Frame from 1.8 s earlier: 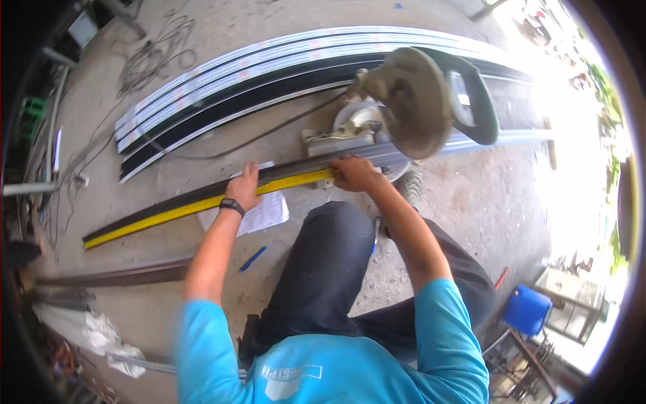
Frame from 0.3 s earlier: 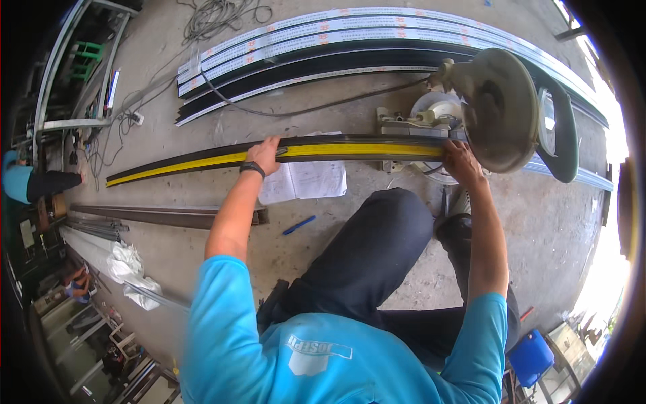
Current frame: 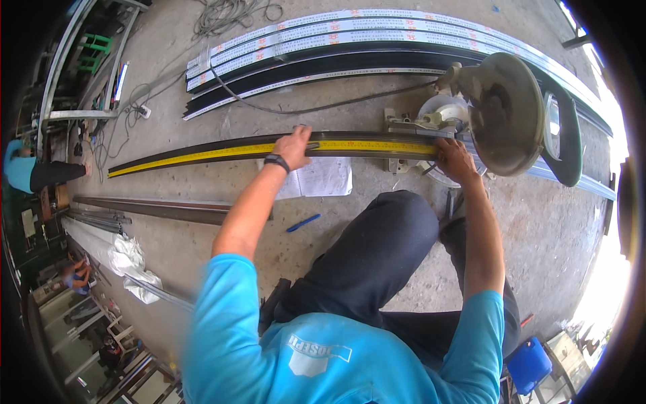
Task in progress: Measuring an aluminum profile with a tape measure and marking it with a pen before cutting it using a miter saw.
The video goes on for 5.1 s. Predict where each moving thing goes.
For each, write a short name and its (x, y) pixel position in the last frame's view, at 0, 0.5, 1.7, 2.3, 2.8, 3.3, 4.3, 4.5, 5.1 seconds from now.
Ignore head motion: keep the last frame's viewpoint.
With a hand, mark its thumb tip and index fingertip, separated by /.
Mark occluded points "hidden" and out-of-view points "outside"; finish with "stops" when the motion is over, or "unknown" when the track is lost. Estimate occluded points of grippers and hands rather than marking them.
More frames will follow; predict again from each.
yellow tape measure: (283, 147) (291, 149) (348, 146) (289, 152) (292, 152) (289, 153) (294, 148) (281, 149) (278, 151)
long dark aluminum profile: (361, 144) (364, 148) (384, 143) (364, 155) stops
black marking pen: (312, 145) (314, 149) hidden (314, 139) (296, 148) (279, 157) (283, 156) (283, 156) (316, 208)
open white notebook: (311, 170) (311, 170) (311, 170) (311, 170) (311, 170) (311, 170) (311, 170) (311, 170) (309, 184)
left hand: (307, 160)/(308, 127) (310, 162)/(312, 135) (310, 145)/(310, 136) (312, 146)/(310, 140) (336, 171)/(335, 139) (276, 171)/(277, 143) (294, 167)/(294, 137) (289, 166)/(282, 147) (309, 213)/(317, 195)
right hand: (442, 161)/(439, 144) (450, 163)/(446, 147) (433, 150)/(431, 147) stops

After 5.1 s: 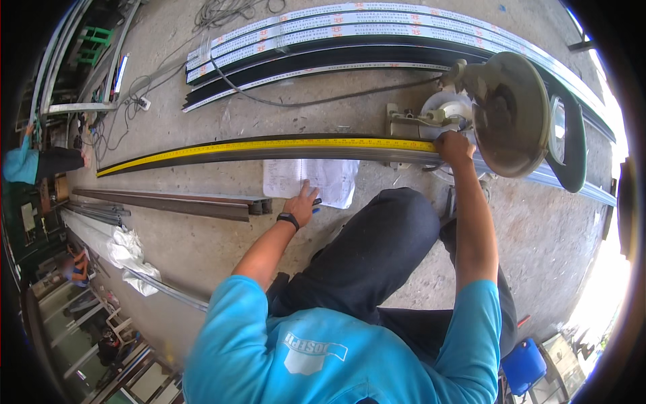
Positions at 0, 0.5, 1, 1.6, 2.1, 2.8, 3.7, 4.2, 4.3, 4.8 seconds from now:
yellow tape measure: (278, 144) (280, 143) (286, 143) (282, 143) (282, 143) (286, 143) (340, 143) (349, 140) (345, 140) (288, 143)
black marking pen: (316, 202) (316, 202) (317, 201) (339, 197) (337, 203) (335, 211) hidden hidden hidden (334, 211)
left hand: (309, 207)/(317, 189) (310, 210)/(316, 194) (310, 206)/(314, 192) (334, 202)/(335, 194) (331, 208)/(334, 198) (337, 214)/(334, 195) (333, 206)/(333, 186) (336, 199)/(335, 180) (334, 202)/(333, 181) (329, 218)/(331, 195)

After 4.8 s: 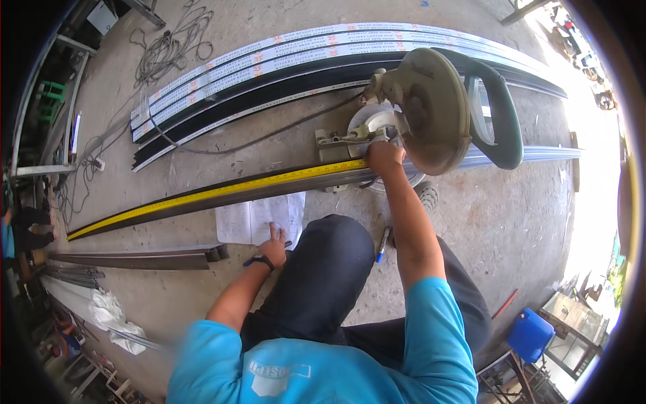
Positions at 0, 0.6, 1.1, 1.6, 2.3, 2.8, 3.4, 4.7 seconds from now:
black marking pen: (287, 244) (288, 243) (288, 244) (288, 240) hidden hidden (254, 188) (285, 155)
left hand: (284, 252)/(281, 230) (288, 250)/(283, 229) (290, 249)/(282, 229) (286, 244)/(285, 226) (261, 202)/(259, 172) (247, 205)/(246, 175) (257, 202)/(250, 174) (298, 146)/(305, 160)

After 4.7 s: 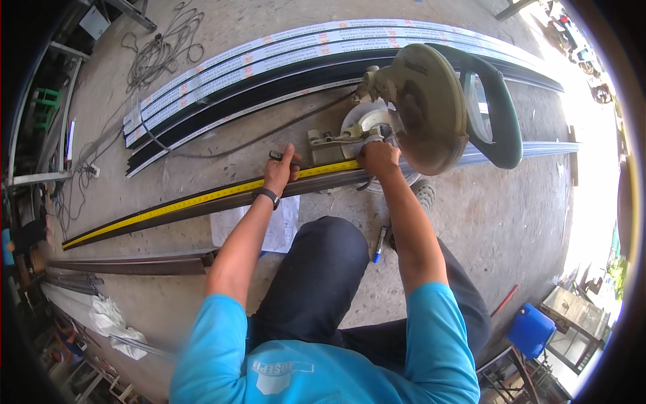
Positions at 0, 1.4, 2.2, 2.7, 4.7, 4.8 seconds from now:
black marking pen: (278, 157) (320, 156) (326, 154) (282, 174) (260, 244) (262, 245)
left hand: (290, 147)/(298, 162) (339, 162)/(337, 159) (342, 161)/(342, 159) (296, 177)/(291, 165) (264, 251)/(258, 231) (265, 252)/(258, 230)
right hand: (363, 159)/(367, 156) (365, 160)/(369, 159) (365, 160)/(370, 159) (366, 159)/(371, 157) (348, 160)/(354, 158) (348, 160)/(354, 158)

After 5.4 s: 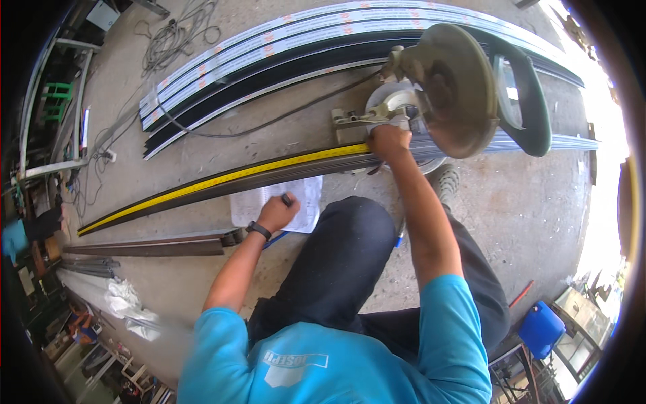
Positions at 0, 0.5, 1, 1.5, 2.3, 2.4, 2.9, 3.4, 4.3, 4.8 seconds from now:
black marking pen: (288, 200) (325, 138) (329, 136) (335, 136) (324, 137) stops
left hand: (298, 203)/(293, 206) (343, 144)/(341, 141) (346, 142)/(344, 140) (351, 142)/(350, 140) (338, 143)/(336, 140) stops

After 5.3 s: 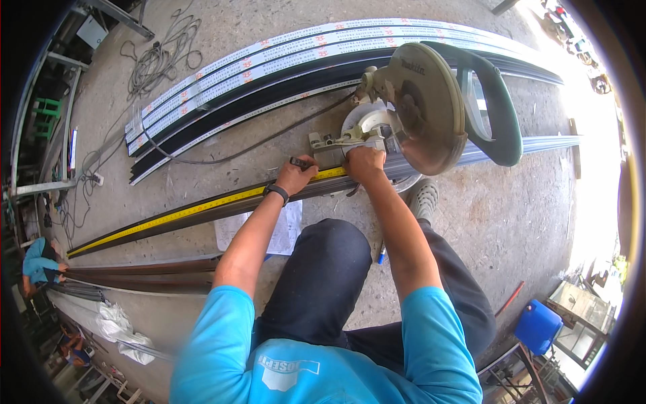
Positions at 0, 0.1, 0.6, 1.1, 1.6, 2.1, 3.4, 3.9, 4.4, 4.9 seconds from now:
yellow tape measure: (218, 202) (218, 202) (225, 202) (245, 194) (148, 244) (166, 230) hidden hidden hidden hidden
long dark aluminum profile: (323, 182) (323, 182) (323, 182) (323, 182) (323, 182) (323, 182) (334, 170) (337, 161) (345, 159) (341, 157)
black marking pen: (301, 163) (301, 163) hidden hidden hidden hidden (280, 265) (280, 265) hidden hidden
left hand: (317, 168)/(315, 165) (316, 169)/(315, 166) (284, 213)/(292, 216) (146, 212)/(153, 205) (147, 227)/(152, 223) (168, 220)/(173, 216) (281, 202)/(269, 171) (329, 182)/(313, 143) stops
right hand: (349, 165)/(356, 163) (348, 165)/(355, 162) (349, 160)/(353, 153) (338, 188)/(331, 176) (374, 205)/(379, 196) (370, 206)/(371, 188) (355, 215)/(364, 206) (415, 184)/(420, 181) (402, 189)/(418, 187) (377, 214)/(393, 210)

